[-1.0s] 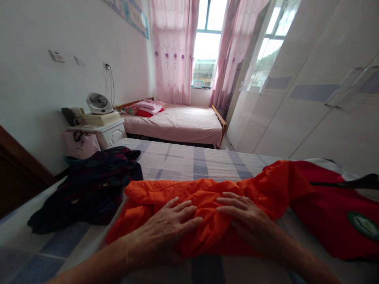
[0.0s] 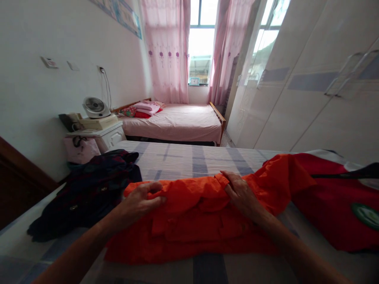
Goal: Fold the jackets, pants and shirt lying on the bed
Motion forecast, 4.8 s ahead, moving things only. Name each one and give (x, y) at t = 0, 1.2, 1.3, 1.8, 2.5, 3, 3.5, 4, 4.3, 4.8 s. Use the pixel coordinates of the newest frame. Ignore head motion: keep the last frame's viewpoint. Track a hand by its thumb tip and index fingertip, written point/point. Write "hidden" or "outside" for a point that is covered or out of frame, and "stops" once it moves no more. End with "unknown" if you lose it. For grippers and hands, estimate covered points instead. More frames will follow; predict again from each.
orange hooded jacket: (198, 215) (197, 215) (197, 215) (198, 215) (200, 206) (201, 208) (200, 211) (199, 210) (197, 212) (206, 214)
left hand: (166, 194)/(166, 189) (180, 206)/(184, 190) (180, 205)/(182, 188) (179, 194)/(178, 182) (167, 198)/(169, 183) (165, 198)/(168, 184) (167, 198)/(171, 187) (167, 198)/(171, 190) (174, 203)/(177, 187) (206, 229)/(202, 203)
right hand: (226, 183)/(219, 171) (209, 205)/(208, 202) (212, 201)/(209, 202) (210, 211)/(200, 201) (209, 184)/(208, 173) (208, 184)/(209, 173) (275, 165)/(289, 154) (268, 188)/(256, 179) (264, 186)/(266, 189) (267, 189)/(264, 183)

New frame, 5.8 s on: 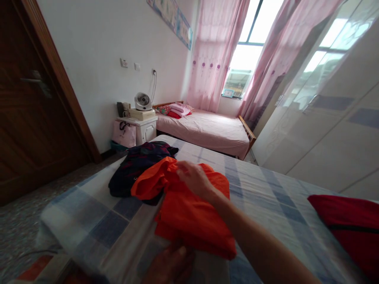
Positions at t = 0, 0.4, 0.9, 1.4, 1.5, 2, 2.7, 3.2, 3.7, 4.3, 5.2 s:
orange hooded jacket: (191, 205) (193, 209) (242, 203) (256, 228) (256, 228) (256, 228) (240, 210) (251, 215) (262, 231) (237, 222) (222, 223)
left hand: (178, 245)/(188, 238) (172, 229)/(178, 229) (202, 176)/(201, 176) (212, 196)/(214, 180) (222, 212)/(227, 196) (219, 181)/(218, 175) (228, 177)/(228, 168) (228, 180)/(240, 170) (230, 171)/(227, 177) (231, 185)/(233, 177) (226, 192)/(225, 183)
right hand: (181, 171)/(178, 166) (211, 180)/(210, 185) (268, 201)/(252, 193) (285, 226)/(287, 209) (268, 229)/(268, 203) (260, 194)/(257, 186) (249, 182)/(245, 175) (264, 199)/(260, 177) (281, 189)/(271, 191) (248, 184)/(249, 170) (231, 191)/(230, 183)

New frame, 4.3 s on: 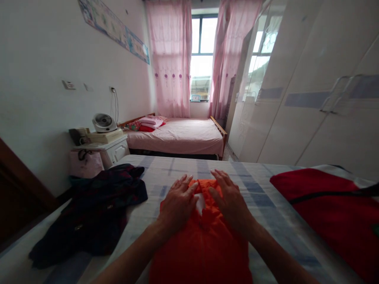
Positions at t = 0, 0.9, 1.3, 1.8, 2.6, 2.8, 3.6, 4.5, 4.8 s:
left hand: (196, 195)/(199, 184) (197, 202)/(197, 191) stops
right hand: (211, 188)/(211, 173) (203, 199)/(203, 189) stops

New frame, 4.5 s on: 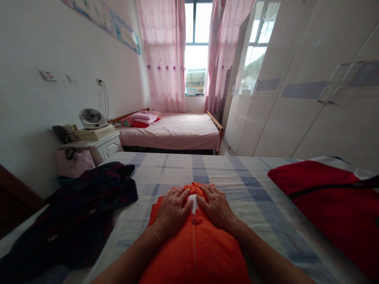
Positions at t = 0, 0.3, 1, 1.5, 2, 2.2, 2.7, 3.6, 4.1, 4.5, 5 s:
left hand: (192, 200)/(192, 190) (192, 200)/(192, 190) (192, 200)/(192, 190) (191, 200)/(192, 190) (192, 200)/(192, 190) (192, 200)/(192, 190) (192, 200)/(192, 191) (192, 231)/(192, 211) (165, 233)/(172, 214) (164, 227)/(171, 212) (160, 223)/(167, 212)
right hand: (199, 197)/(198, 186) (198, 197)/(197, 187) (198, 196)/(197, 187) (198, 196)/(197, 187) (199, 196)/(197, 187) (199, 196)/(197, 187) (198, 196)/(197, 187) (187, 231)/(188, 208) (225, 235)/(220, 216) outside/(239, 264) outside

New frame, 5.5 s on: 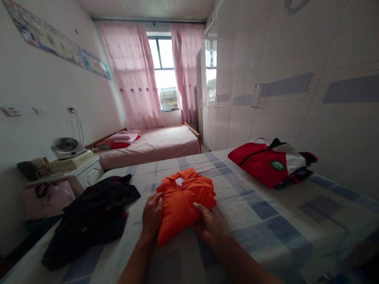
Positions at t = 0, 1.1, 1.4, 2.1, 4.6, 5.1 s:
orange hooded jacket: (185, 202) (267, 145) (267, 152) stops
dark plaid shirt: (92, 217) (92, 217) (92, 217) (92, 217) (199, 225) (183, 207)
left hand: (161, 198)/(163, 194) (159, 204)/(159, 201) (160, 204)/(160, 201) (153, 201)/(155, 195) (156, 217)/(152, 202) unknown
right hand: (195, 204)/(194, 202) (254, 147)/(251, 146) (225, 166)/(223, 165) (210, 183)/(209, 181) unknown

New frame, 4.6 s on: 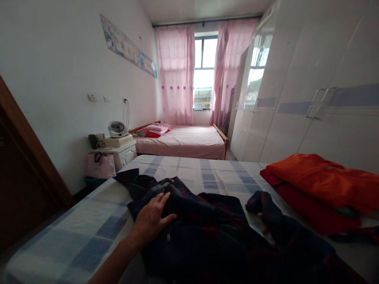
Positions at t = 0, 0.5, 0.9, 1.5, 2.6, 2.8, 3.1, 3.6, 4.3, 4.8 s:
dark plaid shirt: (210, 237) (197, 211) (189, 193) (185, 197) (194, 223) (194, 222) (187, 215) (188, 211) (184, 189) (179, 177)

